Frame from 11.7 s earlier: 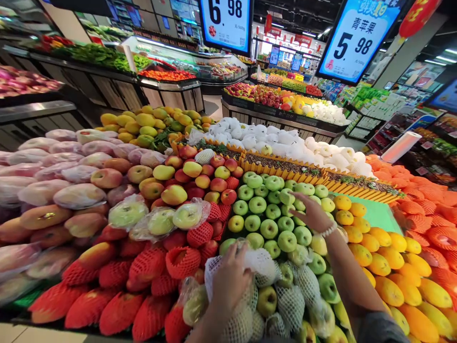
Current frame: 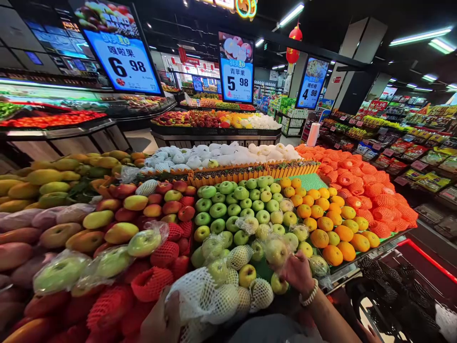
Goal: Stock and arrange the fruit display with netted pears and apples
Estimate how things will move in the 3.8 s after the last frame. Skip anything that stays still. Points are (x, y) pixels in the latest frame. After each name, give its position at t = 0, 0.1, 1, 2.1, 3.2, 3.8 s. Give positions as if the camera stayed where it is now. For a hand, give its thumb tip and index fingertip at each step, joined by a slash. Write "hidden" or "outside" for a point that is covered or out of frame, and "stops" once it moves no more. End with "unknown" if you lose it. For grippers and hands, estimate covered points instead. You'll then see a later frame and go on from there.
pale green apple in clear wrap: (277, 252) (276, 248) (270, 246) hidden hidden hidden
white foam net sleeve: (193, 293) (195, 293) (205, 294) (257, 288) (410, 286) (410, 286)
left hand: (174, 294)/(176, 291) (177, 293)/(178, 290) (197, 286)/(194, 287) (253, 269)/(253, 267) (258, 280)/(260, 272) (264, 310)/(266, 283)
right hand: (293, 252)/(278, 248) (291, 245)/(276, 242) (275, 258)/(269, 238) (271, 283)/(271, 257) unknown

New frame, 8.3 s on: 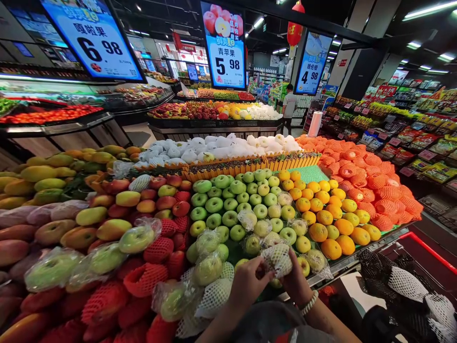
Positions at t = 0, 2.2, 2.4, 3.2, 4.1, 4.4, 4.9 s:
left hand: (271, 270)/(268, 269) (237, 256)/(240, 249) (235, 268)/(238, 260) (226, 298)/(233, 281) (208, 315)/(223, 286) (217, 307)/(225, 282) (221, 289)/(228, 275)

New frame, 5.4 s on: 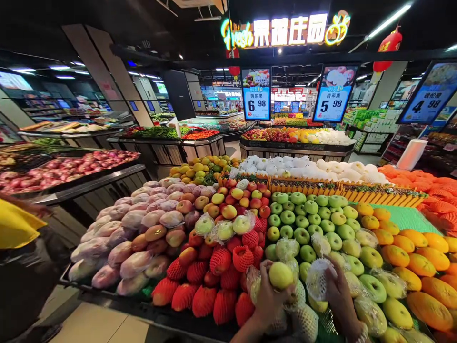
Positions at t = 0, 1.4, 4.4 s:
yellow-green apple: (281, 275) (337, 222) hidden
white foam net with plastic liner: hidden (257, 286) outside
left hand: (291, 287)/(277, 264) (256, 280)/(253, 274) (303, 335)/(308, 307)

